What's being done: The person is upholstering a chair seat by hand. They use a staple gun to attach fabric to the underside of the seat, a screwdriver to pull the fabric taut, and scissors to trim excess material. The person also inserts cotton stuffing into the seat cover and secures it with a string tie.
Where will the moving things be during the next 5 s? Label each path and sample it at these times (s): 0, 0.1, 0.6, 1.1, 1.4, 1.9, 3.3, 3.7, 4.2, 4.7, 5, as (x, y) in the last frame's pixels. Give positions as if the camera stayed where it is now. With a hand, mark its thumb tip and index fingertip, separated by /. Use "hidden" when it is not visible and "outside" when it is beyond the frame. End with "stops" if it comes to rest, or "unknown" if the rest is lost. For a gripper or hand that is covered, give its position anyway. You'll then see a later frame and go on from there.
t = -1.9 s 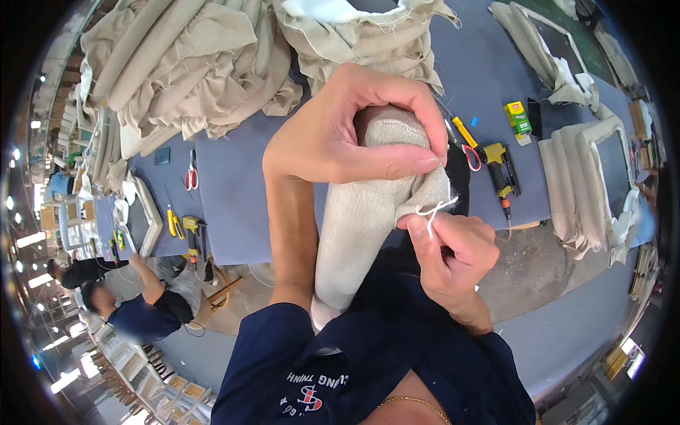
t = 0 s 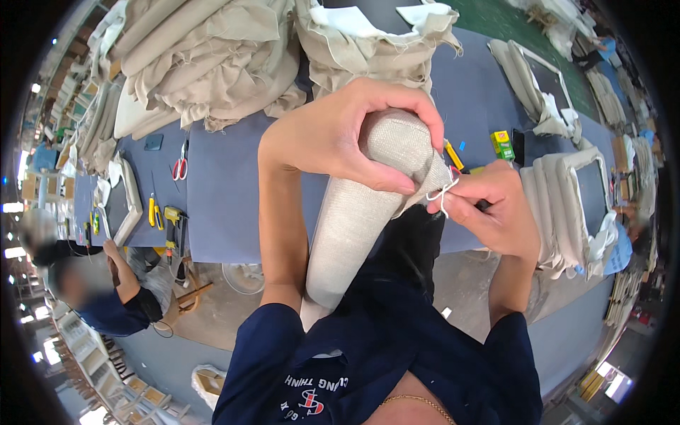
beige fabric-covered chair seat: (363, 204) (361, 208) (358, 224) (295, 236) (253, 249) (297, 267) (316, 179) (325, 144) (327, 153) (352, 199) (367, 204)
thin dark metal rod tool: hidden hidden hidden (484, 190) (377, 84) hidden hidden (313, 148) (335, 195) hidden hidden
left hand: (400, 190)/(435, 149) (399, 194)/(434, 150) (404, 194)/(435, 156) (341, 183)/(352, 133) (245, 190)/(178, 167) (334, 270)/(260, 239) (302, 170)/(286, 156) (269, 143)/(256, 134) (303, 219)/(275, 175) (343, 265)/(318, 201) (387, 286)/(377, 209)
right hand: (438, 202)/(440, 211) (448, 205)/(447, 212) (452, 203)/(450, 205) (480, 199)/(484, 203) (385, 102)/(378, 108) (393, 104)/(385, 108) (368, 77)/(361, 64) (345, 158)/(343, 147) (335, 181)/(336, 175) (387, 236)/(395, 228) (429, 275)/(437, 263)

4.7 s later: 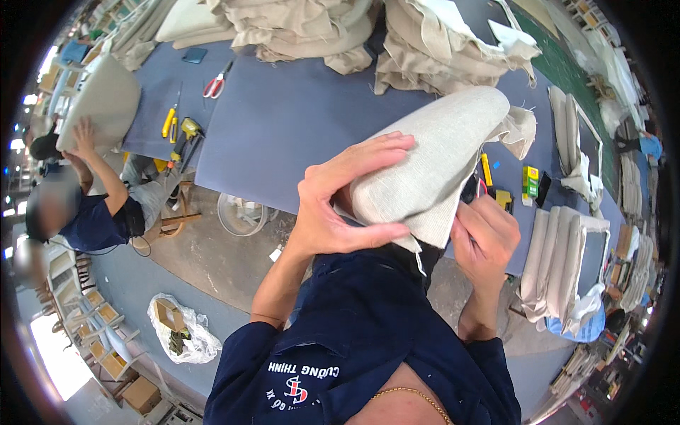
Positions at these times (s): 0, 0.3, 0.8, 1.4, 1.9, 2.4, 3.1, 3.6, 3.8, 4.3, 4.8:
beige fabric-covered chair seat: (430, 165) (433, 178) (433, 190) (442, 197) (444, 198) (448, 198) (460, 185) (493, 173) (518, 184) (520, 165) (453, 142)
thin dark metal rod tool: hidden hidden hidden hidden hidden hidden hidden hidden (488, 202) (497, 167) hidden
left hand: (399, 226)/(406, 151) (429, 263)/(455, 183) (437, 277)/(463, 202) (456, 286)/(473, 240) (462, 296)/(475, 259) (460, 276)/(459, 252) (466, 267)/(469, 231) (439, 229)/(441, 179) (480, 206)/(466, 161) (478, 152)/(492, 119) (437, 188)/(421, 104)
right hand: (443, 214)/(455, 209) (462, 267)/(474, 258) (457, 277)/(467, 264) (475, 288)/(481, 278) (481, 286)/(486, 279) (478, 267)/(485, 256) (480, 250)/(492, 235) (461, 217)/(472, 219) (477, 200)/(485, 206) (503, 185)/(505, 193) (476, 222)/(471, 224)

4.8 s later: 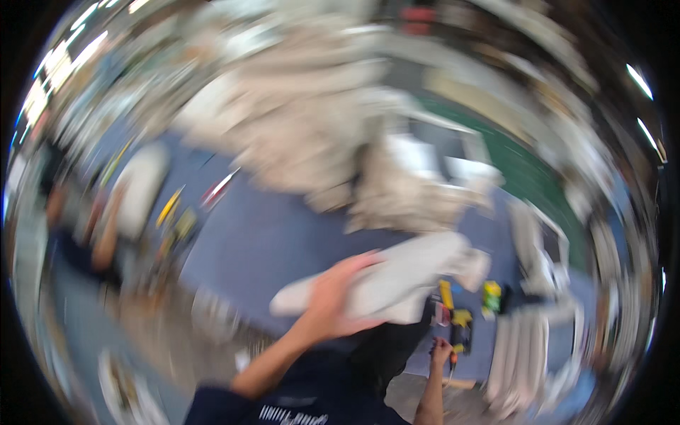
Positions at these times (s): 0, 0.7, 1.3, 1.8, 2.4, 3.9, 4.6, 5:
beige fabric-covered chair seat: (388, 282) (364, 289) (378, 259) (384, 244) (373, 240) (364, 256) (371, 242) (370, 248)
left hand: (377, 315)/(363, 257) (329, 331)/(307, 305) (344, 295)/(315, 270) (326, 356)/(318, 318) (343, 371)/(336, 361) (346, 294)/(343, 261) (337, 267)/(335, 238) (326, 292)/(350, 236)
right hand: (432, 332)/(427, 335) (451, 220)/(438, 215) (468, 171)/(450, 178) (378, 187)/(389, 193) (345, 183)/(353, 189) (356, 183)/(366, 186) (367, 277)/(364, 257) (379, 262)/(368, 242)

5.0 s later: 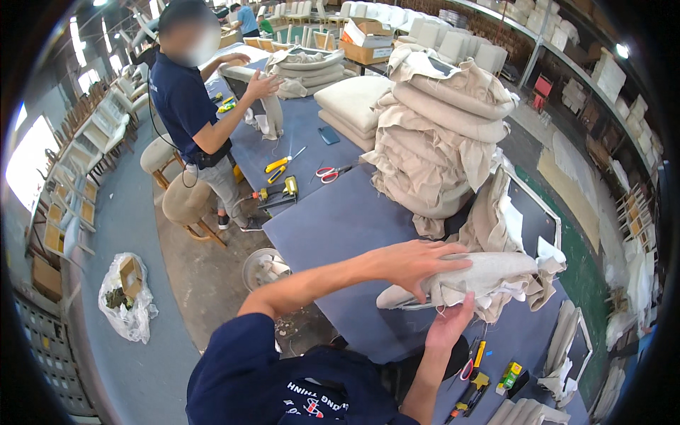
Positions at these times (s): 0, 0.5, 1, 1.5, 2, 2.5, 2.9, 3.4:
yellow and black staple gun: (471, 395) (471, 395) (471, 395) (471, 395) (471, 395) (476, 386) (477, 401) (459, 340)
left hand: (423, 298)/(469, 262) (411, 288)/(470, 259) (402, 286)/(464, 264) (441, 289)/(448, 255) (430, 289)/(453, 257) (435, 291)/(457, 262) (440, 295)/(464, 266) (433, 288)/(458, 261)
right hand: (472, 295)/(468, 278) (448, 281)/(441, 277) (432, 287)/(430, 283) (439, 293)/(425, 288) (473, 361)/(480, 359) (466, 385)/(479, 385) (491, 391)/(497, 389) (444, 335)/(441, 336)

